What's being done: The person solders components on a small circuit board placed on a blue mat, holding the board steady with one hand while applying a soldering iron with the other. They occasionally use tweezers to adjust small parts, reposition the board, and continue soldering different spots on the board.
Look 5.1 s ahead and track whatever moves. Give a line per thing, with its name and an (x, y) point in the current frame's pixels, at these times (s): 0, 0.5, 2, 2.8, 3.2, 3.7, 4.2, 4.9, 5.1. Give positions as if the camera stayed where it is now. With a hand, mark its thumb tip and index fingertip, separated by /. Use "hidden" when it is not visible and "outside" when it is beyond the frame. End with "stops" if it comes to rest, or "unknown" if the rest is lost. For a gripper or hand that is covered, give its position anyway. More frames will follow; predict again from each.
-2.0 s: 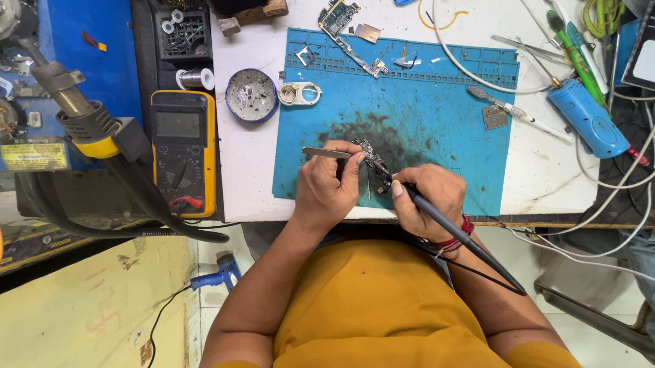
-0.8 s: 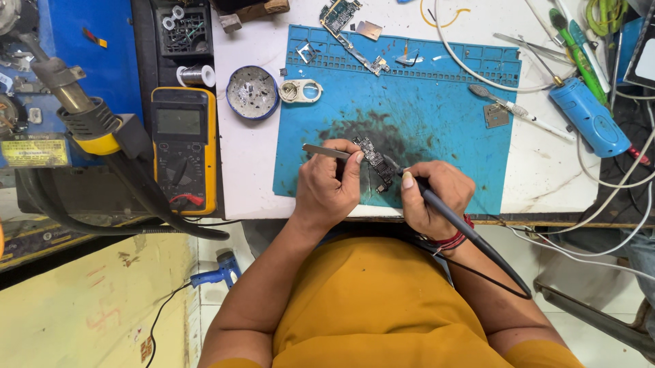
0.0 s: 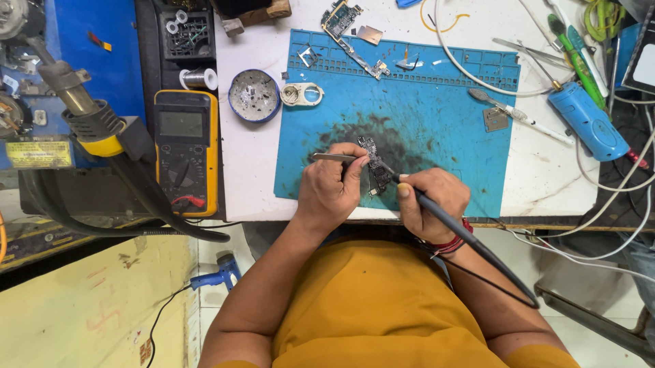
soldering iron with dark grey handle: (438, 212) (430, 213) (433, 214) (434, 211) (434, 212) (433, 211) (436, 209) (437, 205) (437, 195)
right hand: (402, 180)/(408, 179) (396, 180)/(402, 182) (399, 181)/(403, 182) (400, 180)/(404, 181) (400, 181)/(402, 181) (400, 180)/(403, 181) (402, 180)/(405, 180) (403, 177)/(407, 178) (408, 173)/(421, 167)

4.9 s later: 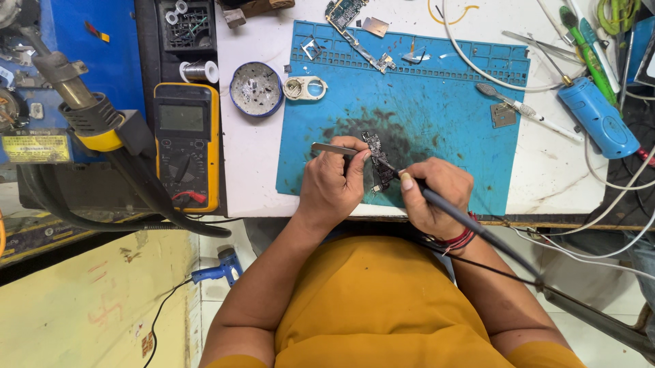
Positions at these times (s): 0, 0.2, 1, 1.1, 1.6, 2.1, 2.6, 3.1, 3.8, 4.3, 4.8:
right hand: (407, 173)/(411, 175) (413, 170)/(426, 163) (398, 177)/(405, 177) stops

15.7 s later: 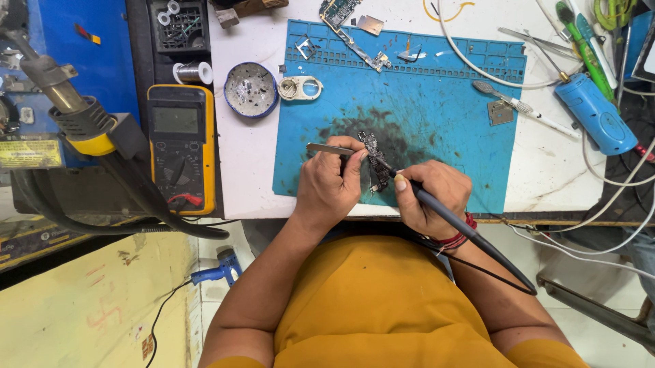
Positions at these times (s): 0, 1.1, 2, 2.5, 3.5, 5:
soldering iron with dark grey handle: (437, 208) (437, 208) (441, 210) (452, 208) (440, 199) (442, 200)

